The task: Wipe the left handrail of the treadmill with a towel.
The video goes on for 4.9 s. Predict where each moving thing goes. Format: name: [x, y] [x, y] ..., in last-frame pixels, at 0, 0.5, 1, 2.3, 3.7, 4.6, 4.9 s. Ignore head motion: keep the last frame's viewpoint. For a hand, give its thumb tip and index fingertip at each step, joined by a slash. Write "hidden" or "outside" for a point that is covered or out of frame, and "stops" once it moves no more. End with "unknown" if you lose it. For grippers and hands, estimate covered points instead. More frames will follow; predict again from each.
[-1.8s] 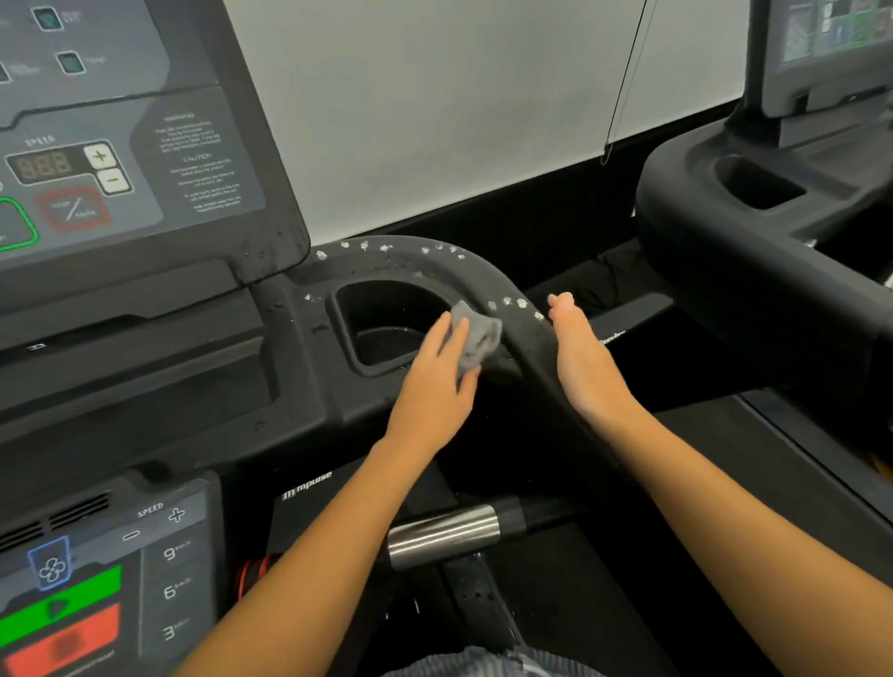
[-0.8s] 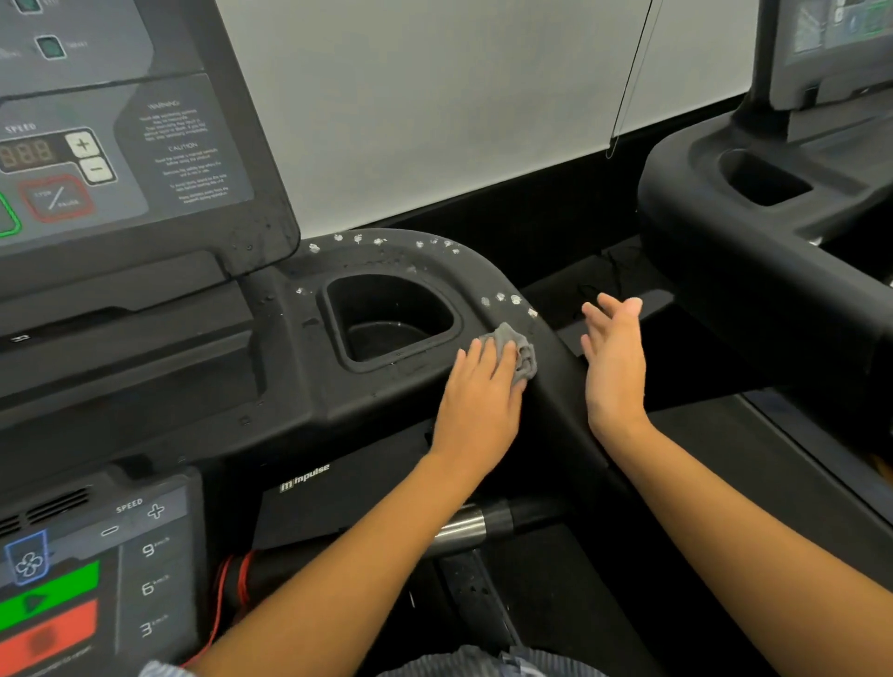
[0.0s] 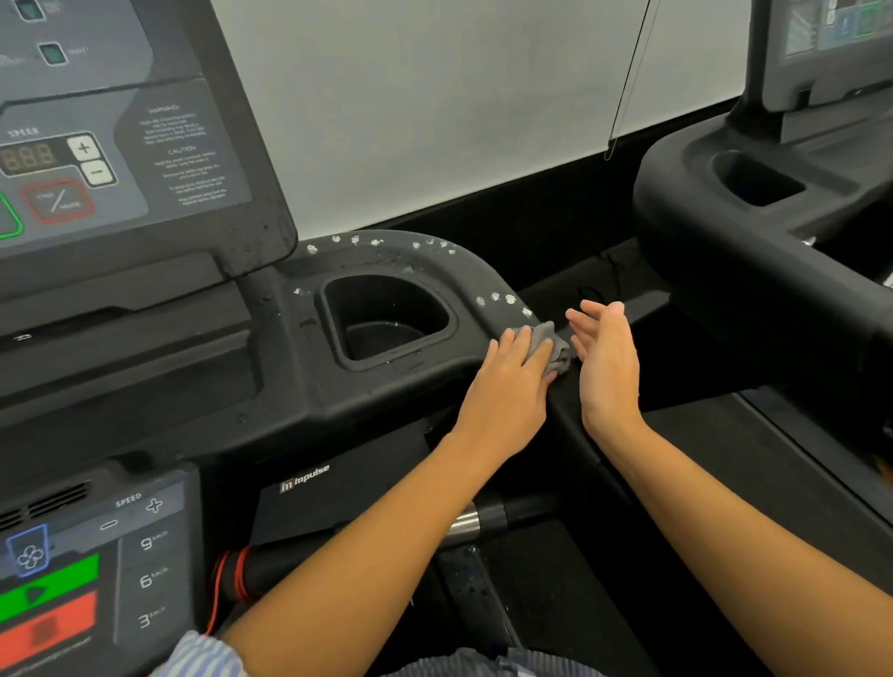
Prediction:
small gray towel: [547, 349] [443, 337] [422, 356] [403, 371] [490, 298] [465, 302] [473, 289]
left hand: [547, 367]/[545, 330] [419, 380]/[437, 332] [419, 388]/[420, 359] [401, 360]/[422, 346] [404, 323]/[408, 329] [405, 319]/[410, 323] [407, 319]/[411, 318]
right hand: [611, 309]/[580, 301] [577, 314]/[560, 307] [513, 323]/[529, 296] [488, 330]/[486, 303] [485, 308]/[486, 277] [459, 317]/[457, 286] [465, 301]/[470, 267]

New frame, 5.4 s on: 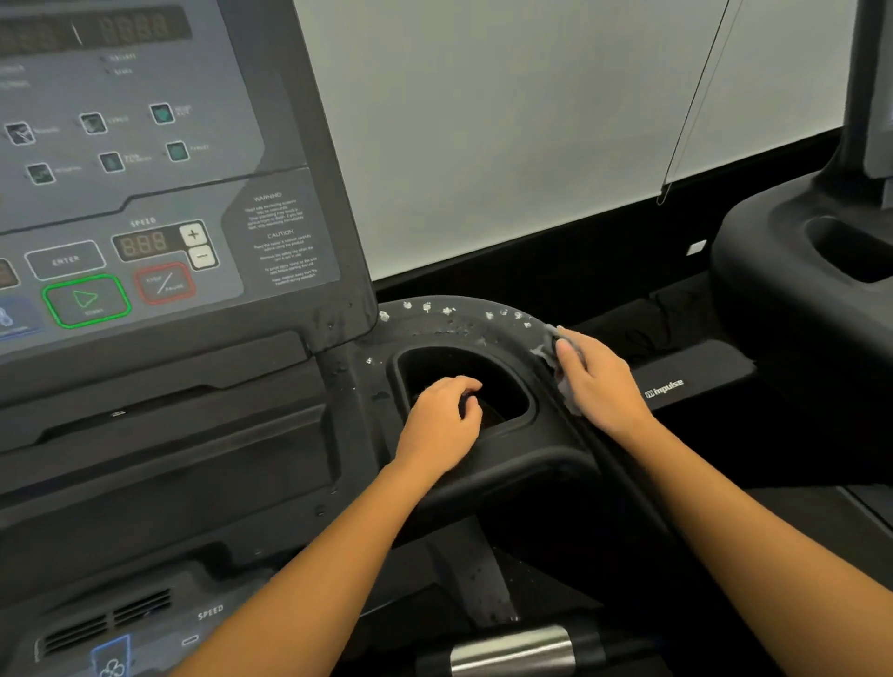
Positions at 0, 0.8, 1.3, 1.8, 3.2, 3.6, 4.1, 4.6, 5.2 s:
small gray towel: [558, 364] [465, 312] [464, 311] [522, 300] [539, 368] [452, 309] [468, 307] [501, 315] [392, 309]
left hand: [473, 393]/[481, 375] [450, 383]/[461, 369] [449, 383]/[459, 367] [491, 324]/[481, 298] [537, 372]/[532, 372] [447, 312]/[440, 317] [467, 309]/[471, 277] [502, 320]/[506, 296] [394, 340]/[368, 294]
right hand: [559, 342]/[551, 324] [464, 322]/[465, 292] [466, 321]/[463, 289] [536, 273]/[505, 274] [515, 274]/[502, 309] [512, 285]/[503, 312] [508, 288]/[505, 318] [520, 275]/[505, 306] [517, 279]/[502, 313]

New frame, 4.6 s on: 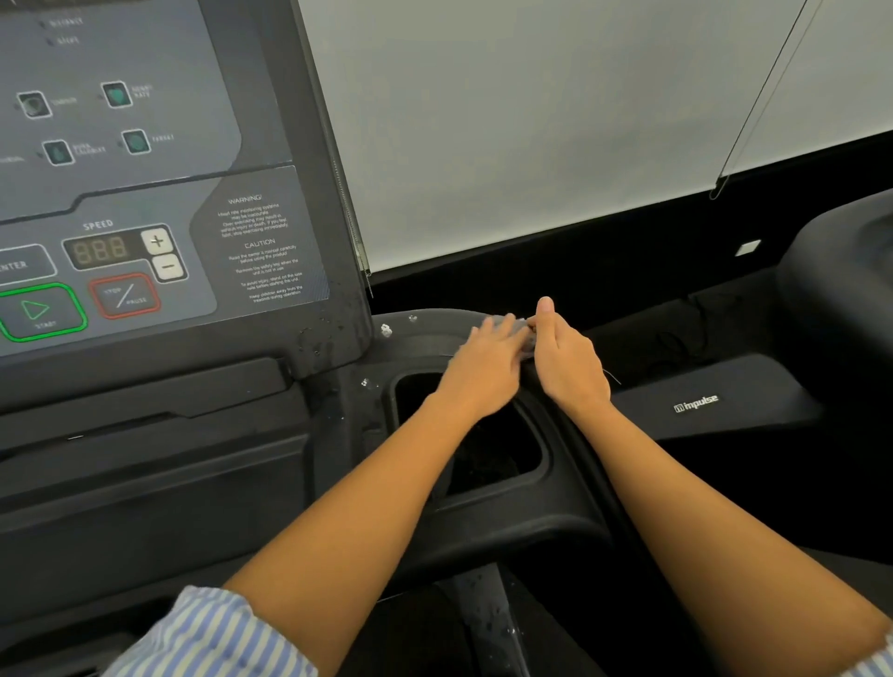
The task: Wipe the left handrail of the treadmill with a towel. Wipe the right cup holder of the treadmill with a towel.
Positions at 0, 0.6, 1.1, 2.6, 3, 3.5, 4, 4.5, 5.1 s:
small gray towel: [519, 341] [396, 322] [485, 339] hidden [330, 407] [340, 450] [329, 480] [323, 551] [373, 522]
left hand: [519, 348]/[527, 318] [396, 357]/[371, 303] [508, 343]/[508, 310] [249, 449]/[264, 417] [259, 448]/[274, 420] [262, 453]/[283, 430] [261, 453]/[281, 430] [254, 457]/[274, 431] [273, 458]/[296, 433]
right hand: [544, 301]/[525, 330] [540, 305]/[520, 338] [568, 294]/[541, 307] [313, 376]/[319, 358] [309, 432]/[333, 385] [321, 491]/[351, 444] [320, 517]/[329, 459] [339, 592]/[318, 535] [400, 543]/[365, 503]

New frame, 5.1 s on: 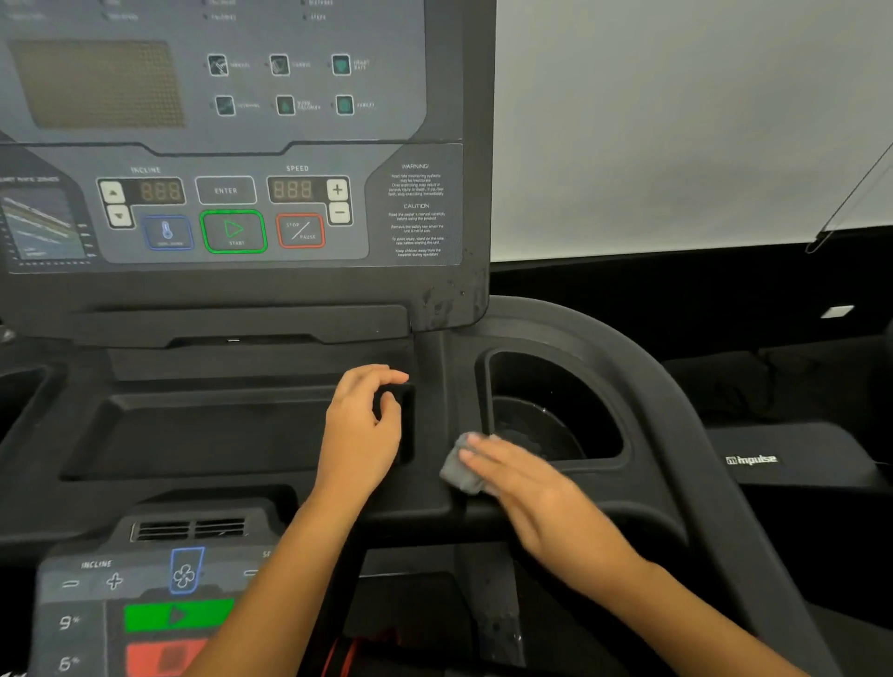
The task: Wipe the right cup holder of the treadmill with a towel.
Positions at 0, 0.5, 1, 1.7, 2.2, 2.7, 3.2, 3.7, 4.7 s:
small gray towel: [467, 465] [508, 461] [513, 424] [515, 435] [506, 400] [541, 452] [577, 454] [567, 453] [531, 369]
left hand: [388, 391]/[411, 375] [474, 400]/[493, 387] [473, 411]/[491, 394] [477, 411]/[494, 398] [474, 414]/[493, 403] [476, 414]/[493, 402] [475, 413]/[494, 404] [479, 411]/[500, 404] [566, 369]/[546, 359]
right hand: [489, 488]/[462, 447] [520, 493]/[502, 465] [513, 422]/[501, 382] [503, 409]/[491, 393] [519, 416]/[489, 390] [556, 445]/[542, 452] [550, 449]/[527, 468] [533, 447]/[503, 463] [577, 338]/[529, 362]

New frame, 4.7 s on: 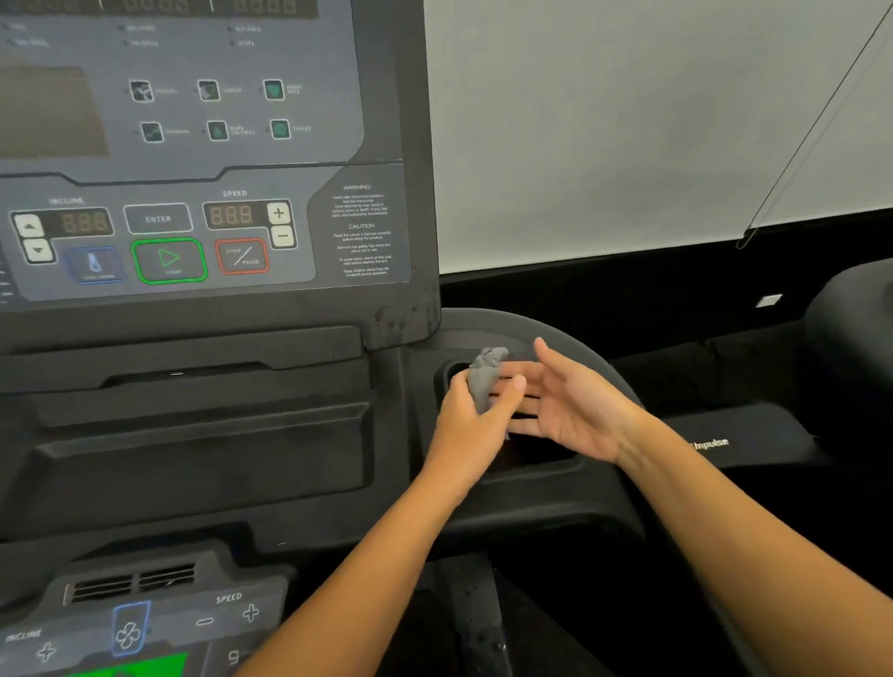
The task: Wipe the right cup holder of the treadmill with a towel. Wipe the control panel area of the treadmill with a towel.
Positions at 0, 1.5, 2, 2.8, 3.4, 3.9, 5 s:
small gray towel: [486, 380] [550, 418] [506, 456] [512, 443] [424, 455] [269, 507] [280, 507]
left hand: [518, 377]/[499, 368] [556, 430]/[553, 433] [492, 459]/[492, 470] [533, 410]/[529, 436] [404, 424]/[437, 402] [48, 527]/[73, 489] outside
right hand: [527, 346]/[483, 372] [576, 369]/[567, 359] [576, 371]/[569, 359] [573, 371]/[563, 362] [398, 496]/[403, 399] [265, 528]/[253, 475] [291, 509]/[247, 489]

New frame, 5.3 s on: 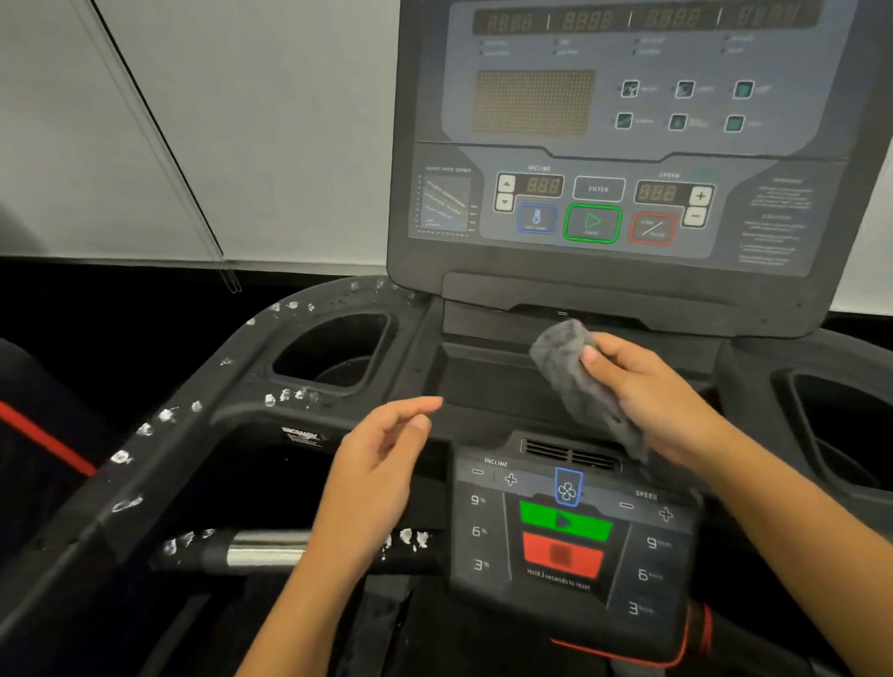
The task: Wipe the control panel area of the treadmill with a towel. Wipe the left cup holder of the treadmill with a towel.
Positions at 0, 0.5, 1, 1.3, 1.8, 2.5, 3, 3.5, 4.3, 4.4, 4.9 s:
small gray towel: [579, 380] [453, 341] [407, 390] [415, 370] [408, 374] [406, 374] [417, 363] [357, 396] [303, 390] [276, 387] [283, 392]
left hand: [423, 418]/[448, 402] [501, 347]/[462, 292] [448, 377]/[439, 356] [451, 368]/[448, 335] [448, 372]/[445, 339] [451, 373]/[448, 339] [458, 366]/[460, 333] [394, 407]/[385, 363] [322, 406]/[315, 370] [295, 401]/[285, 365] [301, 407]/[294, 370]
right hand: [577, 350]/[552, 346] [482, 298]/[410, 330] [507, 306]/[473, 337] [466, 380]/[461, 376] [458, 388]/[462, 376] [450, 379]/[467, 354] [462, 355]/[466, 340] [389, 327]/[392, 327] [377, 331]/[393, 317] stops

